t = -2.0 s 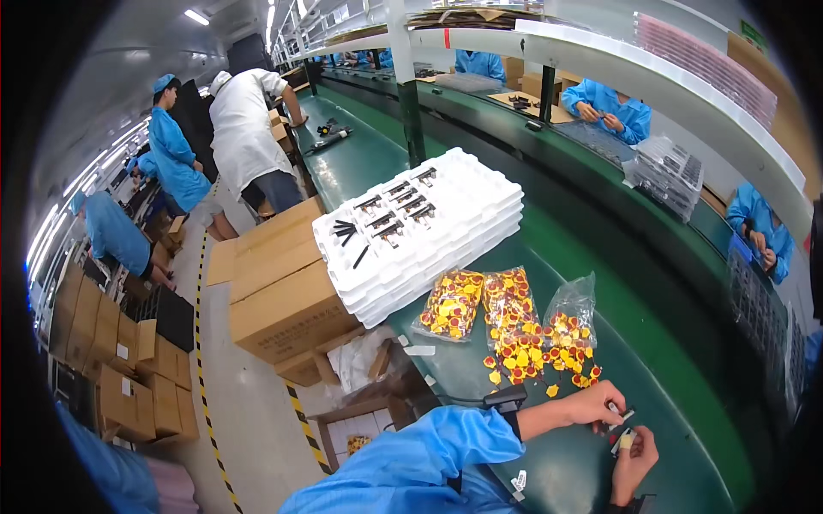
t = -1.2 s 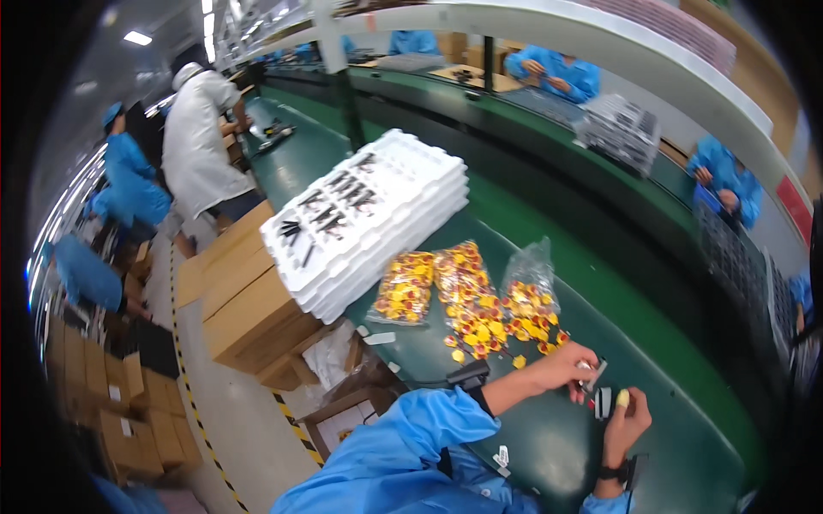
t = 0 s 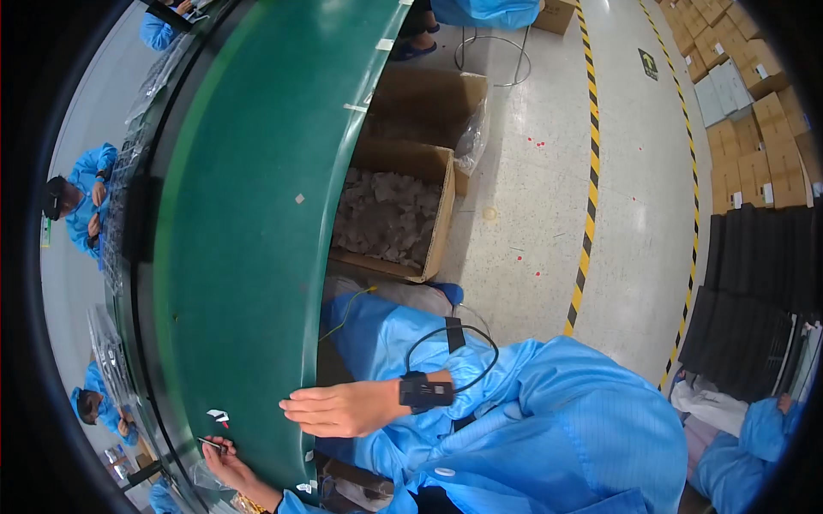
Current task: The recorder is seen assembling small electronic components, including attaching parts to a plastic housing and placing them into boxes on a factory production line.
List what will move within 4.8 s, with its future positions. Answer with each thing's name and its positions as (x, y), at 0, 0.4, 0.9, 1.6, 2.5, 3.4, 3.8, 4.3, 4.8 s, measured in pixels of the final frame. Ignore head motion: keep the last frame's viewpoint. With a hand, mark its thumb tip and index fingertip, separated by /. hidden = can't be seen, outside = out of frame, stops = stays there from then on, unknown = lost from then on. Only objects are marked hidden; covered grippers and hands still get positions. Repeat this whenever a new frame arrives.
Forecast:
black electronic module with flex cable: (212, 445) (217, 445) (215, 450) (223, 453) (228, 443) (230, 443) (228, 446) (226, 456) hidden
small white backing paper: (217, 415) (217, 415) (217, 415) (217, 415) (224, 409) (217, 445) (200, 421) hidden hidden
cardboard box of paper scraps: (390, 215) (390, 215) (406, 232) (414, 247) stops
left hand: (206, 447)/(208, 436) (210, 446)/(211, 438) (210, 453)/(211, 442) (207, 459)/(206, 443) (221, 432)/(226, 437) (229, 433)/(221, 426) (221, 433)/(222, 435) (211, 441)/(213, 436) (224, 452)/(218, 446)
right hand: (326, 429)/(308, 421) (442, 222)/(467, 194) (459, 265)/(475, 238) (366, 318)/(357, 308) (232, 397)/(231, 389) (226, 421)/(217, 435) (221, 416)/(207, 413) (455, 269)/(448, 252) (423, 172)/(426, 149)

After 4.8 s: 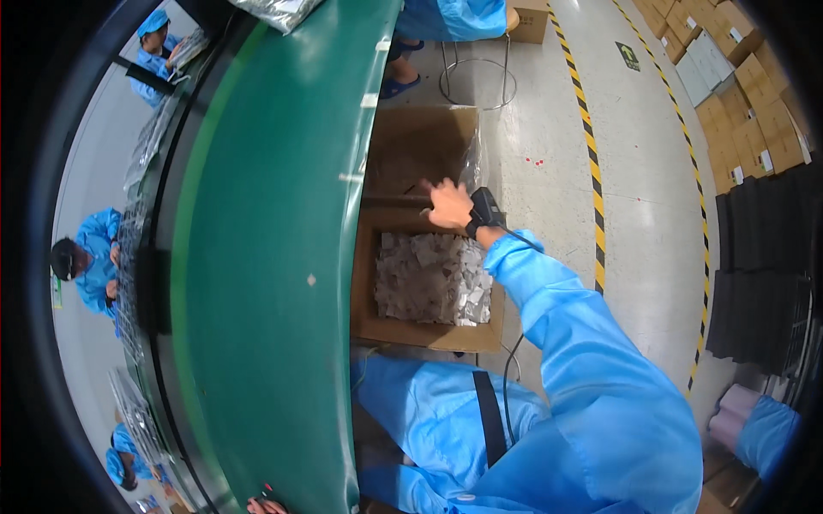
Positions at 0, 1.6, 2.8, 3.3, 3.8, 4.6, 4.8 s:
cardboard box of paper scraps: (430, 276) (430, 276) (430, 276) (434, 294) (407, 289) (390, 294) (390, 294)
plastic-lined empty cardboard box: (422, 154) (437, 176) (453, 176) (440, 185) (440, 185) (445, 187) (482, 204)
left hand: (263, 504)/(256, 499) (257, 507)/(259, 506) (314, 509)/(323, 507) (310, 513)/(318, 511) (307, 513)/(317, 512) (310, 513)/(318, 511) (316, 513)/(324, 511)
right hand: (428, 211)/(427, 188) (501, 212)/(492, 204) (496, 190)/(494, 173) (493, 326)/(496, 318) (446, 329)/(452, 328) (502, 235)/(502, 231) (515, 278)/(517, 274)

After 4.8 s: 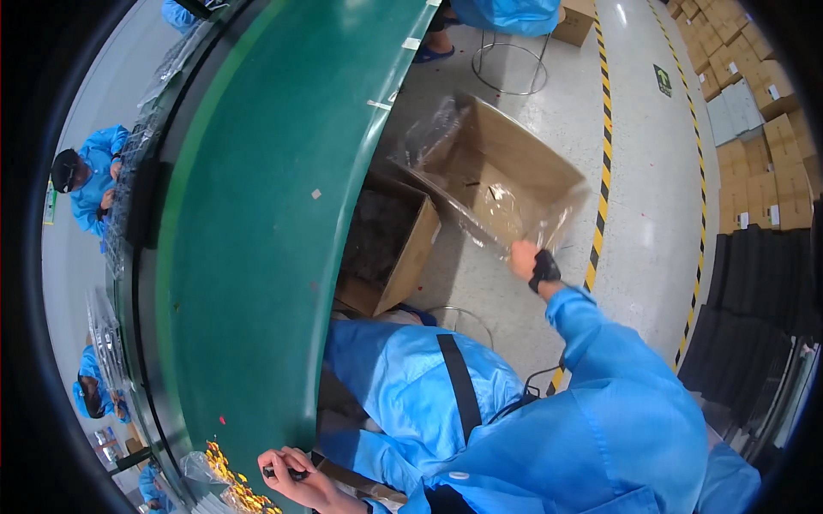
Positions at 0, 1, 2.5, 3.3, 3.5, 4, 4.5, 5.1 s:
black electronic module with flex cable: (284, 473) (293, 474) (234, 445) (215, 411) (213, 392) (205, 363) (209, 371) (185, 302)
cardboard box of paper scraps: (386, 247) (399, 234) hidden hidden hidden hidden hidden hidden
plastic-lined empty cardboard box: (496, 177) (500, 259) stops
left hand: (269, 457)/(278, 456) (282, 464)/(292, 461) (225, 441)/(228, 438) (213, 415)/(206, 404) (208, 396)/(201, 383) (209, 414)/(210, 415) (201, 431)/(200, 430) (215, 440)/(214, 441)
right hand: (512, 258)/(515, 256) (402, 222)/(409, 222) (376, 400)/(364, 388) (231, 425)/(225, 416) (221, 411)/(217, 402) (207, 366)/(205, 355) (206, 361)/(196, 364) (197, 301)/(181, 301)

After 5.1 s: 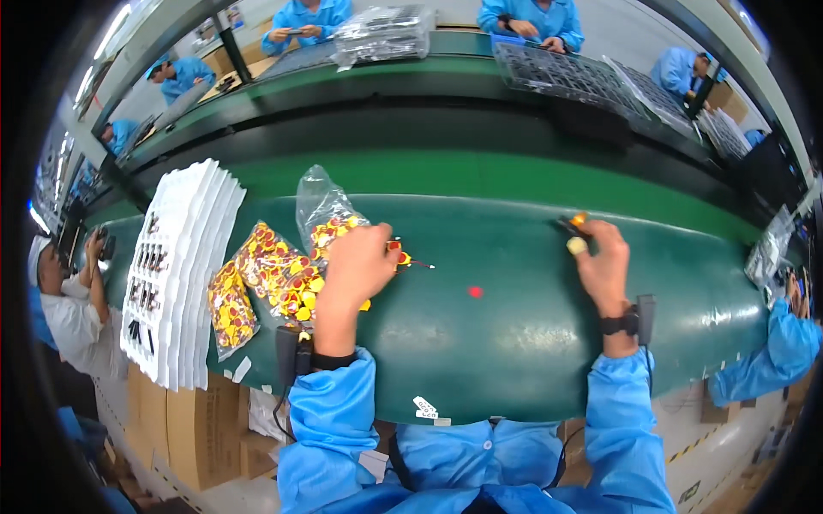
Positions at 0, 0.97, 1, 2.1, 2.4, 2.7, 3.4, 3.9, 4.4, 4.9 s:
clear plastic bag: (327, 208) (317, 186) (314, 187) (436, 391) (467, 392) (459, 468) (291, 443) (321, 405) hidden hidden
left hand: (393, 246)/(385, 240) (304, 163)/(296, 169) (298, 163)/(292, 169) (435, 358)/(430, 330) (455, 442)/(425, 393) (452, 492)/(445, 469) (306, 445)/(300, 443) (306, 431)/(303, 429) (293, 441)/(290, 438) (288, 429)/(284, 429)
right hand: (581, 247)/(583, 228) (586, 243)/(590, 230) (587, 243)/(590, 230) (521, 408)/(519, 395) (505, 421)/(501, 408) (471, 487)/(453, 481) (452, 444)/(446, 446) (460, 443)/(453, 444) (451, 448)/(445, 449) (448, 446)/(441, 446)

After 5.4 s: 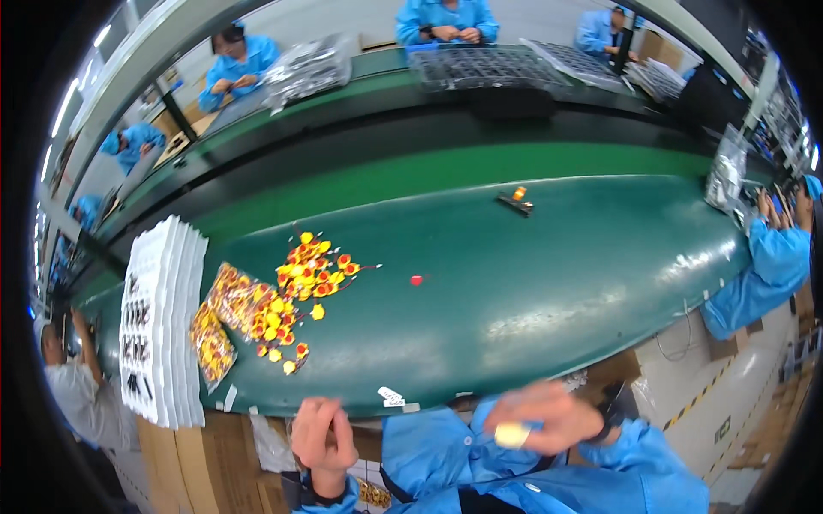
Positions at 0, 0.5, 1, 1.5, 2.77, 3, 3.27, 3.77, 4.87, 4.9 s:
black electronic module with flex cable: (516, 202) (525, 204) (516, 203) hidden (535, 192) (536, 190) (535, 191) (527, 201) (504, 213) (505, 214)
left hand: (340, 406)/(340, 396) (419, 256)/(413, 262) (431, 238)/(423, 238) (414, 286)/(394, 275) (294, 427)/(286, 420) (285, 430)/(277, 422) (279, 435)/(268, 427) (312, 441)/(293, 433) (412, 283)/(419, 275) (406, 279)/(412, 273)
right hand: (503, 429)/(493, 419) (519, 211)/(528, 199) (526, 212)/(531, 209) (530, 200)/(527, 195) (551, 196)/(562, 200) (552, 195)/(560, 197) (551, 195)/(561, 199) (535, 207)/(543, 211) (508, 227)/(518, 224) (503, 221)/(516, 217)

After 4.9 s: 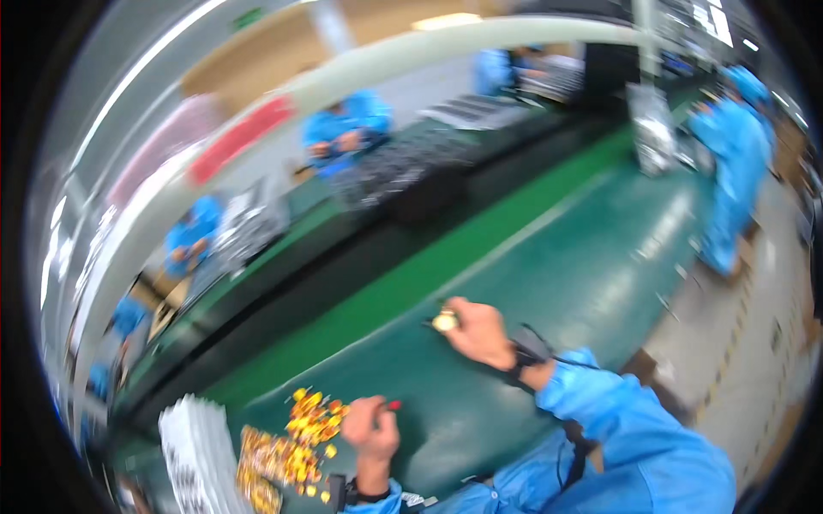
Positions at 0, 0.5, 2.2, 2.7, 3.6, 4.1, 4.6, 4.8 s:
black electronic module with flex cable: (440, 320) (426, 341) (404, 381) (395, 391) (393, 399) (393, 393) (397, 381) (397, 392)
left hand: (378, 413)/(380, 408) (359, 420)/(361, 413) (394, 397)/(387, 379) (390, 393)/(376, 370) (387, 404)/(383, 373) (385, 398)/(372, 379) (392, 398)/(375, 372) (394, 399)/(381, 376)
right hand: (439, 329)/(449, 318) (432, 350)/(438, 336) (429, 377)/(417, 369) (419, 413)/(413, 396) (420, 418)/(398, 386) (413, 399)/(399, 392) (417, 395)/(411, 374) (420, 404)/(412, 383)

